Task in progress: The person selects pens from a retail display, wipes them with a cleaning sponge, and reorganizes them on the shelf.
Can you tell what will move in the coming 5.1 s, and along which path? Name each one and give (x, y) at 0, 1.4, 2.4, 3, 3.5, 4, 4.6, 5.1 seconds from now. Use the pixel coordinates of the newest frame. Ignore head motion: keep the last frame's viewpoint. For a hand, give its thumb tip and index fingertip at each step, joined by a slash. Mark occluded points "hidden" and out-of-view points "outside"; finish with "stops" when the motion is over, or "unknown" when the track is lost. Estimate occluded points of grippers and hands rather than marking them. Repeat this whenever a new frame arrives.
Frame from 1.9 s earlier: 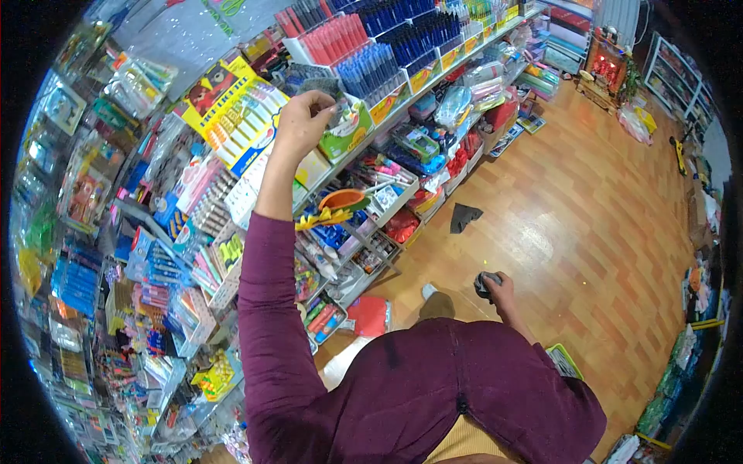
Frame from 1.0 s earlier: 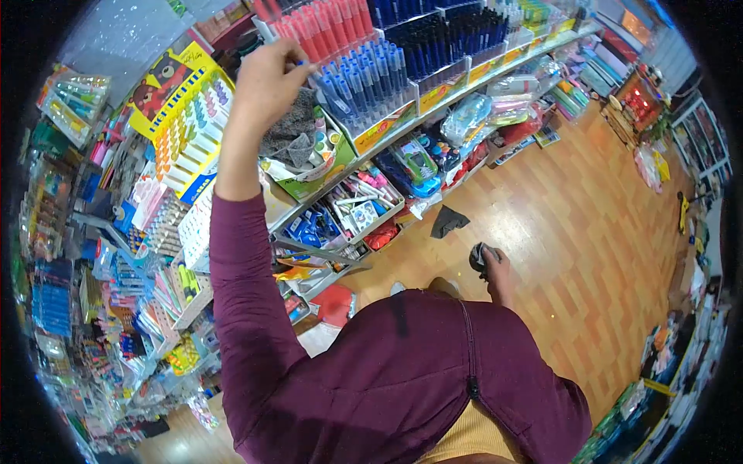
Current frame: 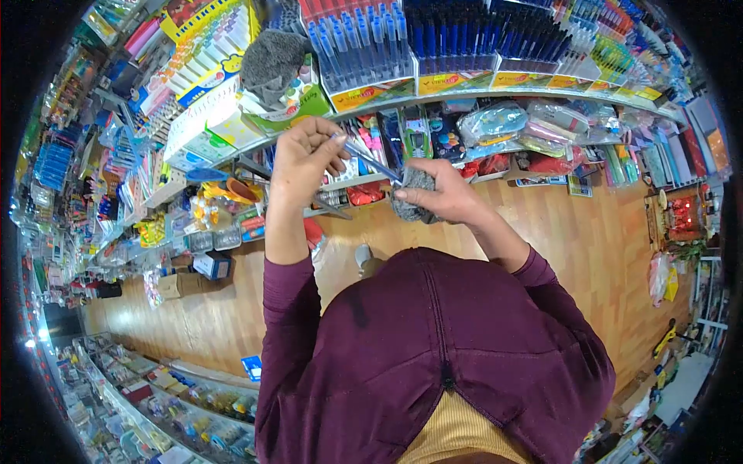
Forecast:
gray cleaning cloth: (413, 195) (473, 212) (473, 210) (486, 176) (433, 180) (460, 161) (396, 192) (415, 195)
blue capped pen: (369, 160) (311, 44) hidden hidden hidden hidden hidden hidden
blue capped pen: hidden hidden (325, 53) (345, 65) (414, 143) (396, 156) (280, 62) (314, 43)
left hand: (342, 136)/(341, 135) (310, 35)/(300, 25) (327, 41)/(317, 29) (317, 35)/(312, 37) (411, 127)/(406, 129) (378, 121)/(381, 122) (276, 54)/(275, 51) (314, 31)/(304, 27)
right hand: (397, 198)/(404, 190) (469, 200)/(468, 199) (468, 199)/(468, 194) (496, 162)/(488, 157) (417, 186)/(419, 170) (465, 142)/(455, 133) (389, 184)/(388, 177) (411, 183)/(408, 177)

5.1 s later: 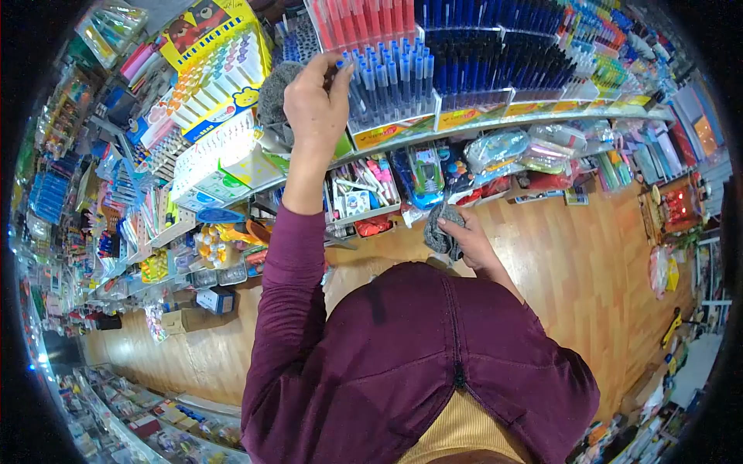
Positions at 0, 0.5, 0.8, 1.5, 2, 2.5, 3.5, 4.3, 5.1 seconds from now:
gray cleaning cloth: (442, 232) (467, 193) (469, 188) (479, 181) (493, 91) (424, 111) (441, 176) (456, 125) (478, 166)
blue capped pen: hidden hidden hidden (366, 84) (441, 101) (408, 120) (398, 132) (451, 151) (357, 92)
left hand: (347, 68)/(335, 63) (362, 85)/(357, 66) (355, 89)/(349, 71) (358, 67)/(352, 57) (406, 74)/(402, 64) (393, 105)/(392, 100) (374, 103)/(366, 93) (449, 157)/(448, 149) (364, 91)/(353, 93)
right hand: (438, 221)/(434, 215) (461, 183)/(455, 178) (460, 183)/(452, 177) (473, 177)/(464, 168) (501, 87)/(485, 72) (416, 138)/(408, 112) (430, 191)/(421, 175) (456, 122)/(440, 116) (470, 163)/(462, 154)

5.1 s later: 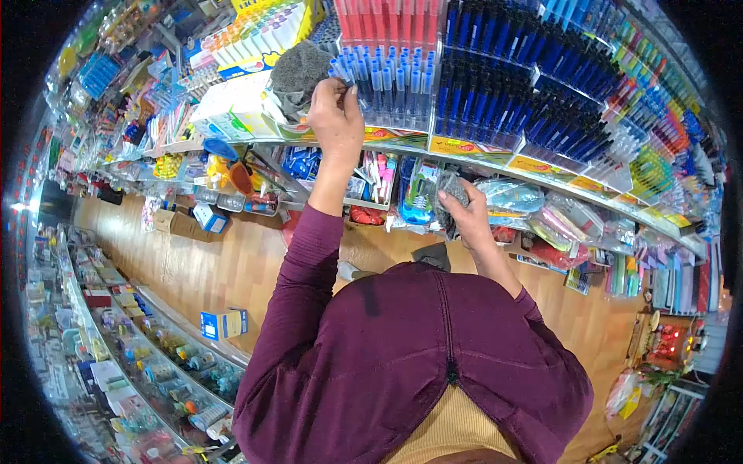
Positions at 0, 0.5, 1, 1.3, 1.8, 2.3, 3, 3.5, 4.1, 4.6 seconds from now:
gray cleaning cloth: (449, 201) (443, 207) (443, 207) (452, 210) (454, 209) (462, 200) (420, 212) (429, 225) (424, 231) (443, 224)
blue capped pen: hidden hidden hidden hidden (380, 86) (346, 54) (398, 194) (387, 184) (398, 207) (345, 87)
left hand: (354, 88)/(343, 87) (361, 107)/(354, 103) (340, 74)/(353, 54) (355, 76)/(361, 63) (376, 77)/(374, 63) (324, 34)/(315, 32) (393, 172)/(389, 174) (366, 161)/(367, 155) (375, 182)/(377, 175) (334, 75)/(315, 59)
right hand: (440, 194)/(441, 183) (433, 200)/(434, 192) (436, 199)/(437, 193) (442, 197)/(442, 192) (443, 199)/(445, 193) (460, 191)/(459, 185) (404, 227)/(412, 205) (411, 225)/(412, 219) (413, 238)/(408, 217) (435, 210)/(433, 201)

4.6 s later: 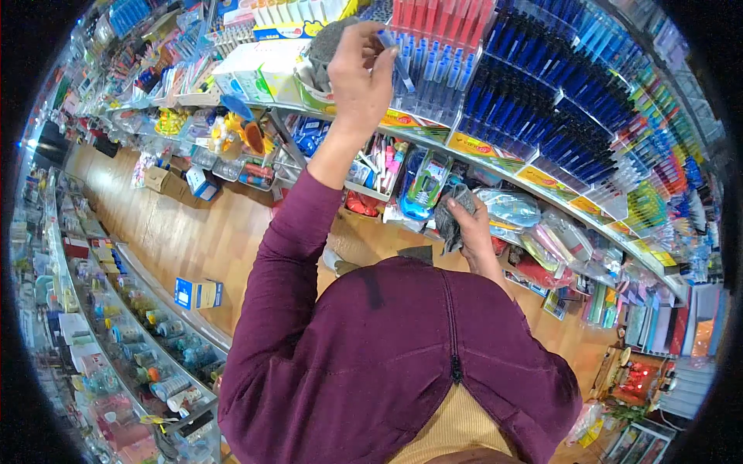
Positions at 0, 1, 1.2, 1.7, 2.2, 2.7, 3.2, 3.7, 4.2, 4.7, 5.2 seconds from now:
gray cleaning cloth: (453, 216) (474, 219) (473, 219) (478, 221) (486, 209) (437, 185) (418, 223) (390, 223) (390, 222) (410, 213) (433, 239)
blue capped pen: hidden hidden hidden (429, 73) (420, 54) (423, 180) (401, 187) (374, 183) (352, 167) (370, 168) (391, 39)
left hand: (389, 50)/(376, 30) (408, 70)/(417, 50) (431, 65)/(442, 48) (428, 66)/(424, 53) (407, 31)/(399, 26) (428, 170)/(427, 170) (398, 165)/(396, 168) (367, 159)/(371, 161) (336, 138)/(343, 136) (361, 152)/(368, 141) (384, 25)/(389, 9)
right hand: (447, 201)/(445, 193) (471, 201)/(470, 194) (469, 203)/(467, 196) (474, 205)/(472, 199) (491, 194)/(486, 187) (422, 190)/(434, 168) (402, 224)/(408, 205) (375, 218)/(380, 207) (379, 211)/(384, 198) (407, 192)/(408, 190) (439, 219)/(435, 216)

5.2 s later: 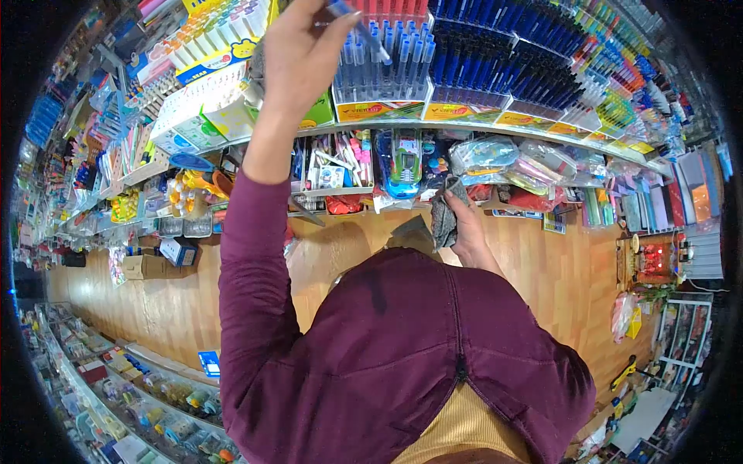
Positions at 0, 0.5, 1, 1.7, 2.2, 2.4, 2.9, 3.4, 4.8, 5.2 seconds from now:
gray cleaning cloth: (447, 213) (450, 215) (452, 215) (449, 209) (447, 205) (450, 205) (473, 184) (462, 93) (458, 150) (447, 172)
blue capped pen: (362, 30) (388, 41) (398, 46) hidden hidden hidden hidden hidden hidden hidden
blue capped pen: hidden hidden hidden hidden (405, 58) (408, 56) (398, 9) (418, 83) (452, 125) (412, 89)
left hand: (350, 17)/outside (387, 20)/(387, 2) (398, 31)/(398, 12) (394, 56)/(397, 43) (405, 49)/(405, 33) (406, 47)/(403, 32) outside (399, 59)/(393, 58) (421, 152)/(412, 153) (361, 99)/(360, 98)
right hand: (446, 193)/(440, 192) (450, 194)/(446, 190) (452, 194)/(448, 191) (449, 191)/(445, 186) (446, 187)/(442, 183) (449, 187)/(445, 183) (475, 168)/(471, 161) (445, 103)/(460, 73) (456, 120)/(457, 120) (429, 167)/(430, 158)

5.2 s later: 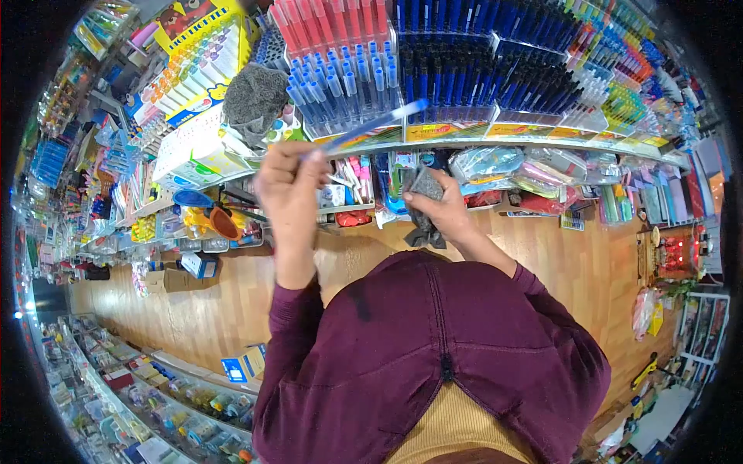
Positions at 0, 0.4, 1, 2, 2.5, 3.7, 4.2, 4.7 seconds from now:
gray cleaning cloth: (424, 203) (459, 187) (481, 184) (471, 175) (485, 176) (459, 188) (481, 185) (481, 184)
blue capped pen: (367, 128) (343, 93) (358, 66) hidden hidden hidden hidden hidden
blue capped pen: hidden hidden hidden hidden hidden (384, 131) (375, 85) (381, 88)
left hand: (315, 149)/(314, 148) (327, 87)/(322, 84) (359, 50)/(349, 40) (361, 90)/(367, 61) (371, 66)/(360, 56) (352, 109)/(356, 107) (372, 71)/(363, 64) (377, 79)/(371, 67)
right hand: (403, 201)/(406, 188) (446, 179)/(446, 173) (469, 172)/(469, 170) (458, 166)/(456, 162) (474, 164)/(473, 162) (444, 199)/(441, 180) (466, 185)/(463, 170) (467, 182)/(463, 167)

